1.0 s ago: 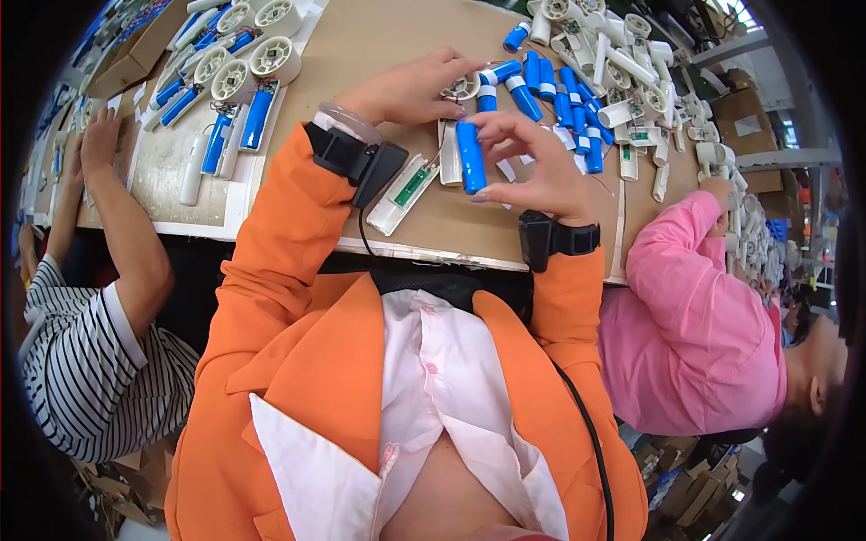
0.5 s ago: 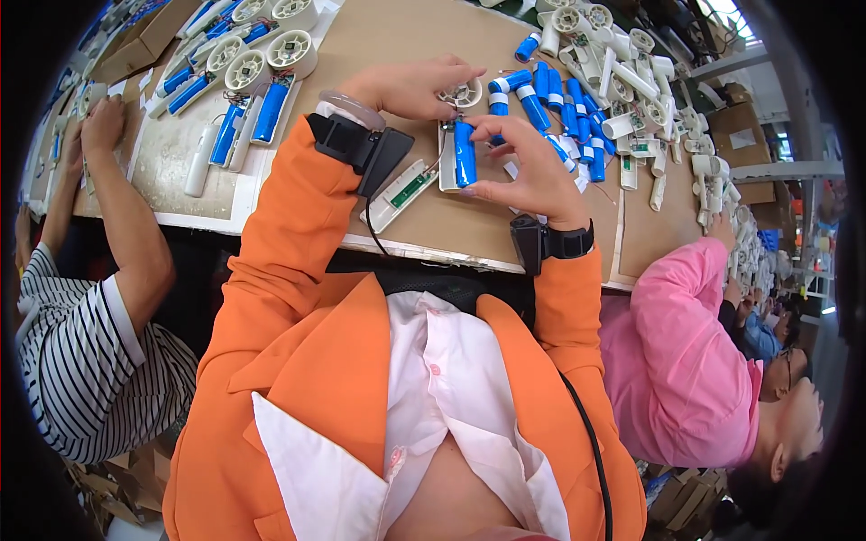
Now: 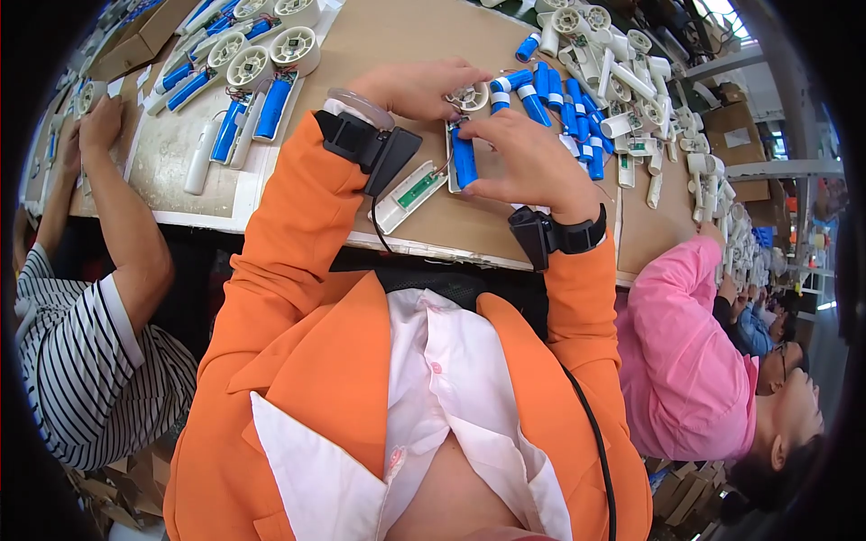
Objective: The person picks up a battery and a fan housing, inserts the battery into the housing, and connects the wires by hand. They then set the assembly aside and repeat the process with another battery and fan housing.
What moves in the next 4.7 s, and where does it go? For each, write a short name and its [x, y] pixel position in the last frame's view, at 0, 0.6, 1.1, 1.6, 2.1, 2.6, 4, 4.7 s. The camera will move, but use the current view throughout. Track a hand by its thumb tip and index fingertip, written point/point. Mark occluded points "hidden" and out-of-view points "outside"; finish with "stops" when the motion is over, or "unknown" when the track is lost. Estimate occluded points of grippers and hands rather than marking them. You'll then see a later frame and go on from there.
left hand: [455, 111]/[491, 77] [451, 112]/[497, 77] [455, 137]/[499, 82] [459, 139]/[493, 86] [457, 132]/[486, 71] [459, 139]/[490, 79] stops
right hand: [474, 187]/[467, 136] [468, 189]/[471, 127] [459, 191]/[469, 127] [453, 178]/[470, 132] [494, 155]/[495, 124] [488, 138]/[485, 121] [484, 130]/[482, 125] [484, 127]/[483, 121]

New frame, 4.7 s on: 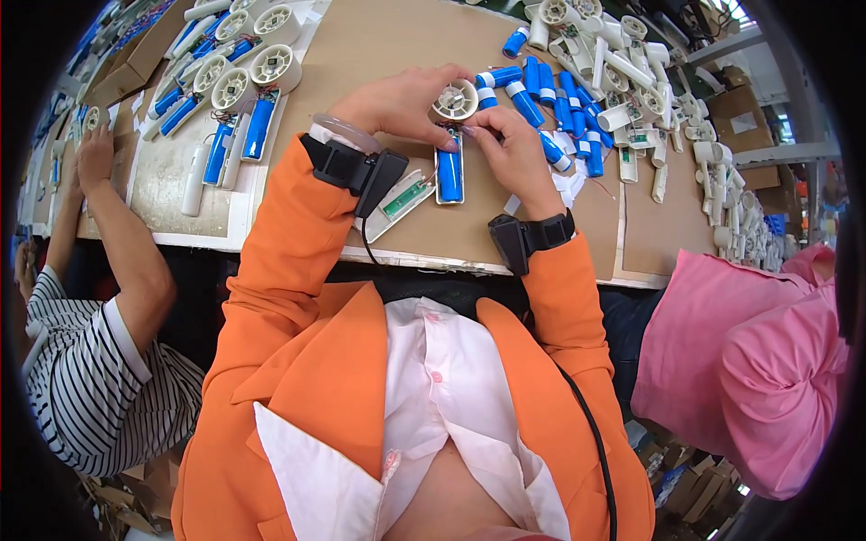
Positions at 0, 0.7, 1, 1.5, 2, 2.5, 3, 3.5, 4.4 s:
blue cylindrical battery: [449, 172] [449, 170] [449, 171] [447, 171] [447, 170] [447, 164] [319, 153] [281, 146] [223, 138]
white fan housing with round head: [453, 114] [453, 112] [453, 112] [453, 111] [452, 112] [448, 104] [343, 76] [264, 83] [241, 95]
left hand: [448, 144]/[471, 81] [450, 143]/[472, 80] [448, 144]/[472, 80] [448, 142]/[471, 79] [448, 143]/[471, 81] [443, 133]/[468, 64] [352, 106]/[359, 43] [263, 109]/[264, 61] [458, 99]/[456, 63]
right hand: [472, 129]/[471, 123] [472, 128]/[473, 124] [470, 131]/[470, 125] [473, 131]/[472, 123] [469, 136]/[464, 129] [510, 113]/[509, 105] [507, 115]/[507, 109] [496, 116]/[494, 108] [532, 176]/[530, 160]

